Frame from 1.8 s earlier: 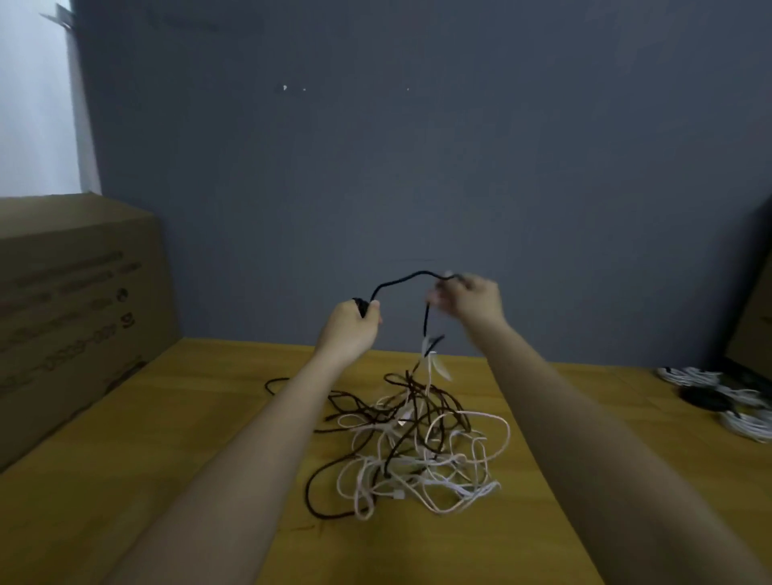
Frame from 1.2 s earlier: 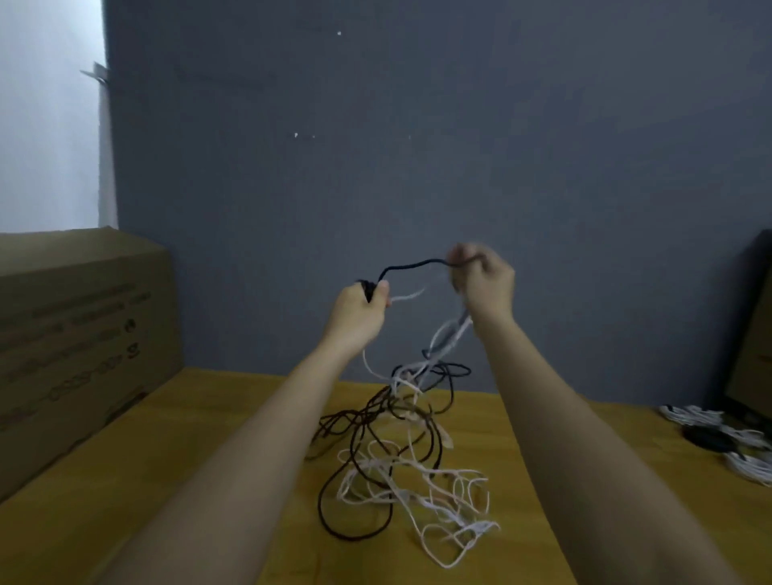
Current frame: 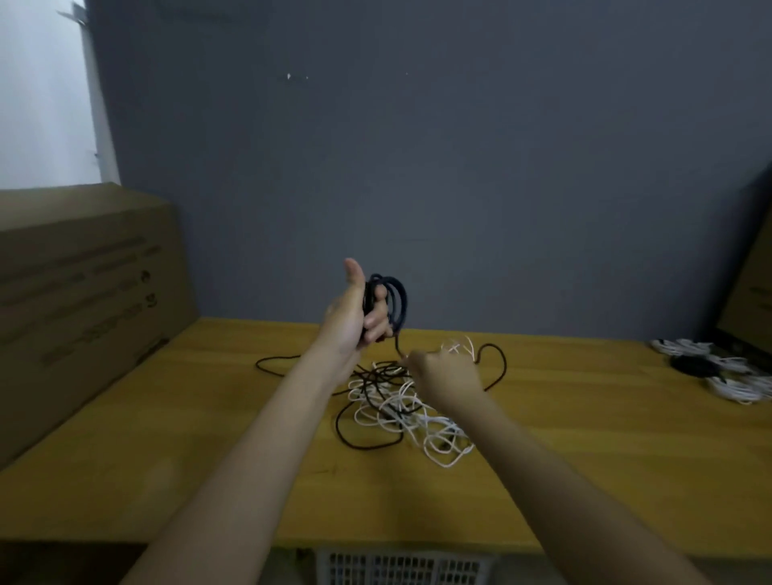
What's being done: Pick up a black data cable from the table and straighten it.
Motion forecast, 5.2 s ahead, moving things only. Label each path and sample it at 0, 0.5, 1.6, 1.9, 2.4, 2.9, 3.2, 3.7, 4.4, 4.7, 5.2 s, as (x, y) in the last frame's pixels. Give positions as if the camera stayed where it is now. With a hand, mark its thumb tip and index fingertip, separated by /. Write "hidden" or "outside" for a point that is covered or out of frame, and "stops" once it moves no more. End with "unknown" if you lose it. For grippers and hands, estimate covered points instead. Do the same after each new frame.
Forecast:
black data cable: (386, 304) (402, 374) (373, 319) (402, 326) (407, 219) (390, 253) (388, 278) (397, 374) (384, 386) (378, 396) (334, 391)
tangle of white and black cables: (404, 410) (404, 410) (404, 410) (404, 410) (408, 339) (411, 366) (420, 396) (420, 396) (420, 396) (407, 406) (394, 384)
left hand: (353, 260)/(386, 303) (408, 364)/(388, 400) (412, 346)/(374, 339) (416, 324)/(393, 345) (407, 210)/(405, 239) (388, 247)/(384, 279) (381, 271)/(380, 304) (395, 338)/(398, 387) (411, 388)/(390, 408) (398, 407)/(370, 421) (326, 362)/(333, 384)
right hand: (406, 360)/(410, 361) (420, 377)/(420, 377) (426, 351)/(419, 349) (437, 323)/(448, 335) (433, 163)/(421, 173) (436, 252)/(418, 286) (435, 304)/(461, 355) (481, 313)/(478, 318) (405, 419)/(424, 406) (412, 395)/(419, 397) (391, 450)/(382, 411)

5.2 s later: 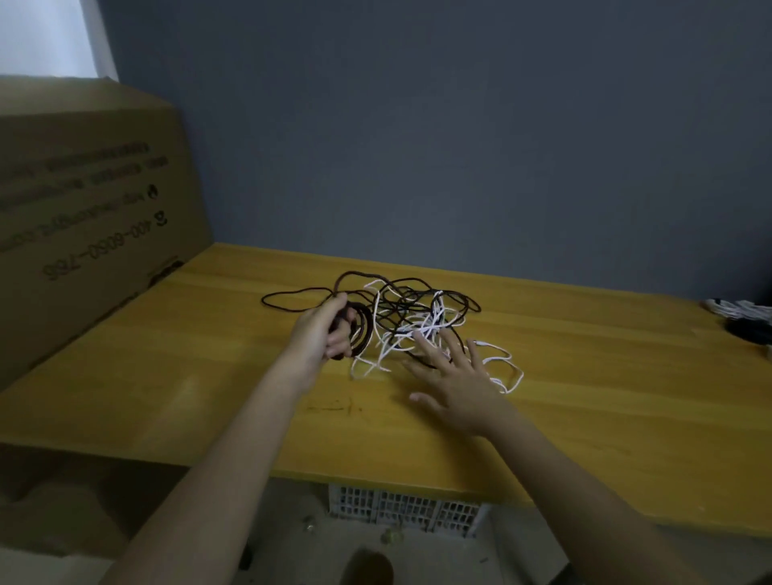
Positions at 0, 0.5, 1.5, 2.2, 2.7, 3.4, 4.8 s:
black data cable: (353, 328) (341, 266) (384, 276) (399, 306) (423, 322) (418, 332) (419, 206)
tangle of white and black cables: (419, 326) (421, 300) (507, 316) stops
left hand: (346, 296)/(353, 321) (331, 240)/(341, 260) (376, 241)/(384, 269) (433, 315)/(405, 328) (431, 266)/(423, 344) (449, 277)/(421, 315) (397, 141)/(391, 199)
right hand: (411, 394)/(404, 353) (437, 323)/(433, 321) (438, 253)/(425, 258) (439, 355)/(432, 349) (432, 342)/(413, 306) (430, 300)/(423, 298) (493, 215)/(473, 230)

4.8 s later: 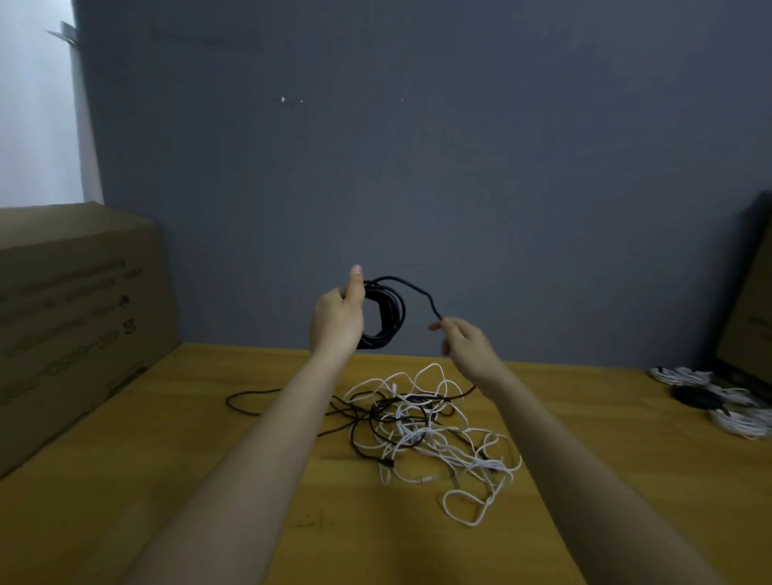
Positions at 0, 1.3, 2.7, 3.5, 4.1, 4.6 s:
black data cable: (379, 315) (411, 409) (397, 440) (355, 349) (377, 451) (397, 554)
left hand: (356, 266)/(354, 311) (400, 374)/(398, 422) (400, 397)/(403, 426) (340, 331)/(352, 347) (407, 479)/(374, 464) (416, 531)/(399, 565)
right hand: (444, 319)/(429, 330) (423, 389)/(400, 414) (390, 444)/(427, 428) (389, 463)/(380, 461) (405, 447)/(422, 433) (428, 510)/(425, 499)

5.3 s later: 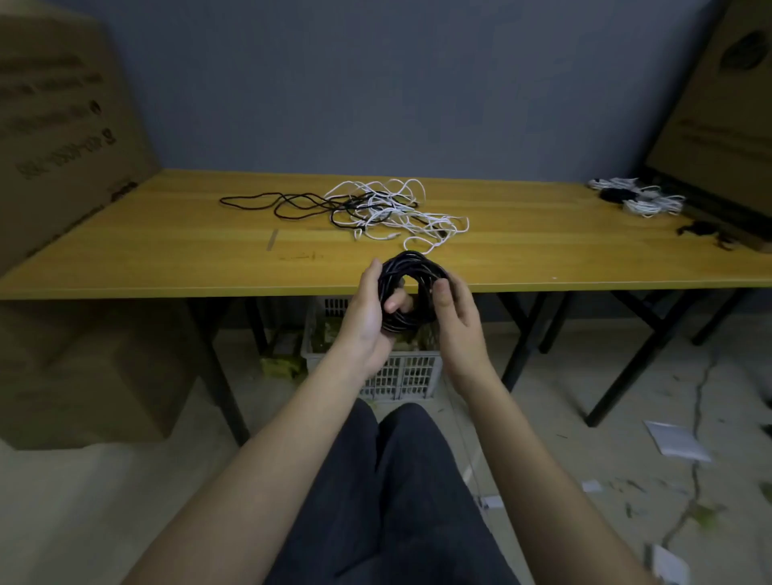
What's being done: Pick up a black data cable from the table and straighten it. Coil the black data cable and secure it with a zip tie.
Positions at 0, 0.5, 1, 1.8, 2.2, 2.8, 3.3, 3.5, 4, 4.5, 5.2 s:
black data cable: (410, 291) (439, 294) (437, 216) (510, 43) (627, 91) (753, 165) (753, 208) (744, 217) (735, 182) (740, 111) (718, 109)
black cable tie strap: (688, 229) (688, 229) (688, 229) (688, 229) (688, 229) (688, 229) (688, 229) (688, 229) (693, 189) (687, 143) (685, 113)
left hand: (379, 259)/(400, 291) (414, 262)/(448, 286) (446, 181)/(438, 204) (498, 21)/(500, 47) (638, 64)/(620, 104) (748, 142)/(734, 168) (686, 211)/(677, 222) (688, 231)/(663, 233) (682, 189)/(679, 193) (689, 142)/(679, 147) (676, 116)/(683, 107)
right hand: (438, 275)/(423, 271) (463, 270)/(452, 270) (439, 185)/(435, 170) (524, 19)/(514, 30) (641, 69)/(631, 73) (766, 140)/(746, 160) (759, 188)/(746, 207) (745, 200)/(739, 214) (735, 169)/(731, 179) (742, 93)/(736, 106) (719, 90)/(717, 106)

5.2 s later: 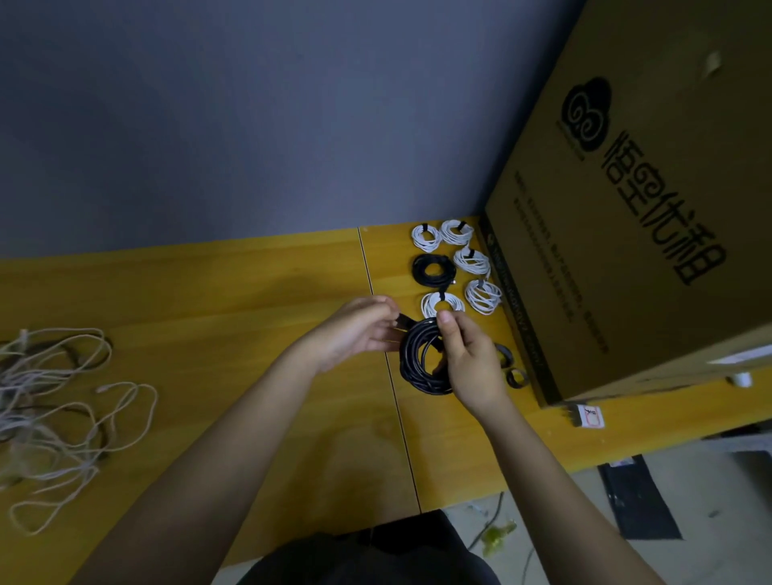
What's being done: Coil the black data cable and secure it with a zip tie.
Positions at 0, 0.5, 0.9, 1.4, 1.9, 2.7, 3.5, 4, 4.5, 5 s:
black data cable: (427, 356) (429, 353) (424, 352) (424, 347) (426, 341) (437, 346) (429, 344) (427, 339) (428, 329) (435, 335)
black cable tie strap: (405, 322) (430, 315) (423, 311) (438, 316) (438, 305) (443, 298) (456, 301) (456, 298) (458, 283) (451, 287)
left hand: (400, 315)/(400, 316) (424, 307)/(437, 306) (419, 298)/(431, 304) (424, 325)/(437, 318) (425, 315)/(439, 316) (433, 288)/(447, 309) (446, 317)/(455, 314) (442, 319)/(453, 294) (435, 308)/(439, 292) (444, 296)/(435, 298)
right hand: (441, 314)/(436, 339) (452, 308)/(431, 324) (447, 308)/(428, 324) (456, 307)/(432, 311) (438, 324)/(436, 308) (452, 306)/(450, 304) (444, 308)/(454, 298) (444, 304)/(448, 318) (454, 286)/(441, 296) (455, 291)/(450, 288)

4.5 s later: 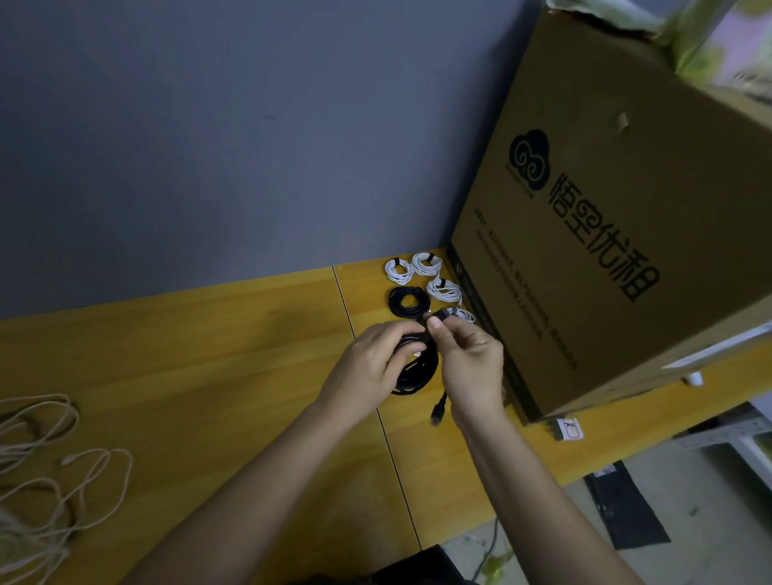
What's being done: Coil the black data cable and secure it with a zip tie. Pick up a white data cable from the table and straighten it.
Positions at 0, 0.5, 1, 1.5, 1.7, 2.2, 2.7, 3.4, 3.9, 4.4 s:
black data cable: (413, 363) (420, 367) (422, 380) (403, 374) (391, 350) (374, 295) (359, 279) stops
tangle of white and black cables: (42, 489) (42, 489) (42, 489) (42, 489) (42, 489) (42, 489) (42, 489) (42, 489) (42, 489) outside
black cable tie strap: (437, 317) (431, 321) (428, 344) (408, 341) (400, 326) hidden hidden hidden hidden hidden
left hand: (418, 343)/(420, 327) (425, 331)/(417, 332) (424, 333)/(432, 334) (409, 349)/(405, 338) (394, 329)/(388, 322) (368, 278)/(360, 282) (322, 289)/(317, 285) (255, 328)/(247, 327) outside outside
right hand: (434, 320)/(423, 331) (435, 325)/(430, 322) (443, 342)/(427, 329) (415, 341)/(404, 328) (405, 327)/(398, 313) (383, 289)/(389, 280) (366, 268)/(370, 260) (329, 311)/(326, 300) (94, 456)/(83, 440) (38, 458)/(44, 457)

